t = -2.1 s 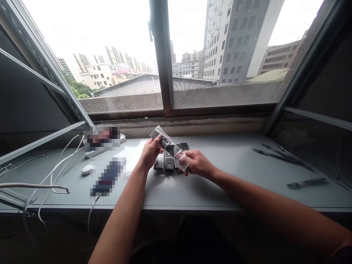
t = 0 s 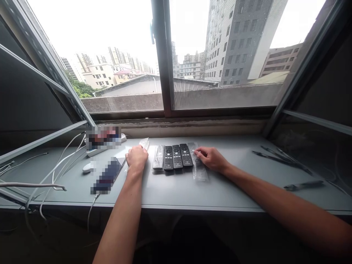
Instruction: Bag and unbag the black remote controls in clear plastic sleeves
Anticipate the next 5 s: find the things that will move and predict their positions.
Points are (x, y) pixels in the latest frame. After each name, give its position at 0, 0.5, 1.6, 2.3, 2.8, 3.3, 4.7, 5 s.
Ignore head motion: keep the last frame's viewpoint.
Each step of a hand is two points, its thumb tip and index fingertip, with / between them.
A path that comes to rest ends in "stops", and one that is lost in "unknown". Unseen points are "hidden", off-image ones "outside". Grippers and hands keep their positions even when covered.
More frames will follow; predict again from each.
clear plastic sleeve: (141, 150) (152, 131) (169, 139) (170, 141) (168, 141) (162, 140) (168, 137) (161, 142)
left hand: (146, 149)/(145, 151) (152, 130)/(151, 129) (168, 137)/(166, 142) (163, 134)/(166, 137) (162, 135)/(165, 137) (150, 133)/(150, 133) (147, 130)/(157, 132) (165, 136)/(168, 136)
right hand: (195, 152)/(195, 156) (189, 148)/(188, 143) (180, 154)/(174, 144) (177, 160)/(172, 145) (176, 164)/(173, 143) (176, 165)/(172, 148) (187, 146)/(179, 137) (185, 150)/(173, 143)

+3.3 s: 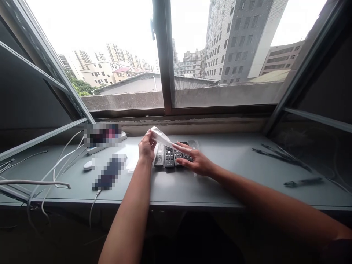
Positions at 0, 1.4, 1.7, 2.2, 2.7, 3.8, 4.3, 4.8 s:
clear plastic sleeve: (163, 138) (168, 135) (161, 140) (153, 140) stops
black remote control: (187, 153) (187, 153) (187, 153) (187, 153) (186, 152) (185, 142) (188, 139) (190, 141)
left hand: (150, 131)/(150, 131) (147, 128)/(158, 129) (166, 133)/(168, 133) (144, 133)/(147, 134) stops
right hand: (177, 162)/(172, 145) (188, 143)/(179, 134) (185, 147)/(174, 141) (184, 175)/(176, 152) (185, 162)/(180, 158) (188, 142)/(185, 141) (193, 140)/(191, 138) (192, 138)/(185, 139)

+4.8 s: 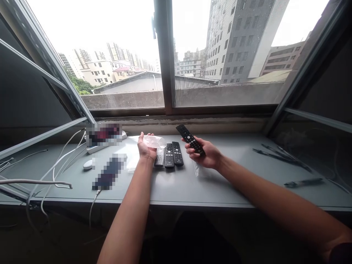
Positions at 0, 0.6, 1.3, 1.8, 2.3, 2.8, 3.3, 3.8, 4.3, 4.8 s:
clear plastic sleeve: (152, 142) (152, 141) (151, 141) (152, 137) (158, 133) (154, 129) (158, 130) (169, 135) (167, 140) (171, 140)
black remote control: (191, 141) (191, 143) (188, 144) (184, 161) (184, 156) (173, 141) (171, 139) (173, 140) (169, 141) (170, 139)
left hand: (143, 133)/(148, 134) (142, 133)/(148, 134) (140, 133)/(146, 134) (149, 127)/(154, 128) (169, 137)/(171, 130) (167, 135)/(164, 126) (168, 135)/(169, 128) (175, 141)/(178, 136) (166, 133)/(167, 127) (167, 132)/(171, 133)
right hand: (193, 137)/(186, 139) (191, 140)/(186, 138) (185, 146)/(180, 146) (180, 157)/(177, 164) (181, 153)/(176, 151) (181, 150)/(181, 151) (182, 148)/(183, 153) (179, 158)/(176, 152) (180, 154)/(181, 152) (183, 149)/(186, 153)

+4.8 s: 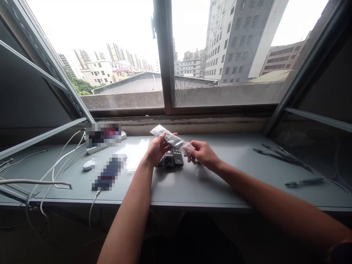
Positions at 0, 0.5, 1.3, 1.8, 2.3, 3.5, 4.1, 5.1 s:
clear plastic sleeve: (171, 140) (172, 145) (187, 156) (190, 162) stops
black remote control: (170, 139) (170, 142) (187, 154) (188, 156) stops
clear plastic sleeve: hidden hidden hidden (145, 151) (146, 147) (174, 136) (170, 140) (169, 139)
left hand: (167, 133)/(171, 133) (165, 134)/(169, 132) (158, 134)/(160, 136) (155, 142)/(155, 144) (158, 142)/(155, 142) (170, 137)/(171, 134) (169, 138)/(169, 136) (171, 138)/(171, 137)
right hand: (183, 149)/(186, 153) (185, 144)/(181, 142) (185, 153)/(183, 149) (186, 149)/(187, 150) (185, 154)/(181, 151) (189, 145)/(186, 145) (190, 146)/(183, 141) (182, 157)/(176, 145)

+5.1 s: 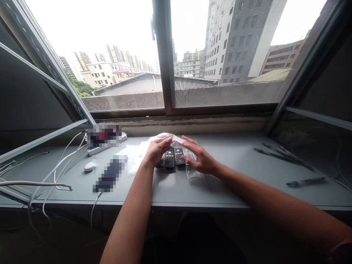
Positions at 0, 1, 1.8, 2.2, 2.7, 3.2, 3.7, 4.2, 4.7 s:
clear plastic sleeve: (169, 139) (166, 136) (166, 138) (168, 142) (167, 142) (162, 141) (161, 139) (150, 138) (157, 141)
left hand: (172, 138)/(172, 138) (159, 132)/(163, 132) (157, 132)/(159, 131) (151, 132)/(156, 131) (146, 133)/(154, 133) (140, 134)/(150, 132) (168, 135)/(174, 133) (149, 131)/(149, 132) (152, 132)/(157, 134)
right hand: (182, 158)/(176, 146) (181, 160)/(174, 147) (181, 161)/(174, 149) (181, 160)/(174, 151) (181, 160)/(175, 149) (182, 156)/(176, 147) (187, 149)/(176, 139) (183, 158)/(178, 150) (181, 161)/(175, 159)

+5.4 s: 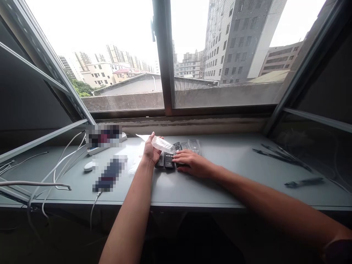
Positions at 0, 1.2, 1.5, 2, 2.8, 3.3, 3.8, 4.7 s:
clear plastic sleeve: (157, 143) (155, 140) (154, 141) (152, 141) (150, 141) (152, 137) (158, 132) (163, 131)
black remote control: (179, 153) (187, 144) (190, 145) (190, 144) (185, 155) (182, 155) (174, 147) (175, 142)
left hand: (154, 133)/(158, 136) (153, 132)/(156, 134) (152, 132)/(155, 134) (150, 134)/(151, 135) (146, 133)/(146, 134) (158, 132)/(159, 132) (167, 135)/(167, 132) (173, 140)/(173, 137)
right hand: (178, 170)/(171, 164) (191, 140)/(185, 143) (191, 140)/(186, 141) (187, 145)/(187, 142) (183, 151)/(178, 154) (182, 155)/(181, 158) (179, 157)/(177, 153) (180, 152)/(183, 139)

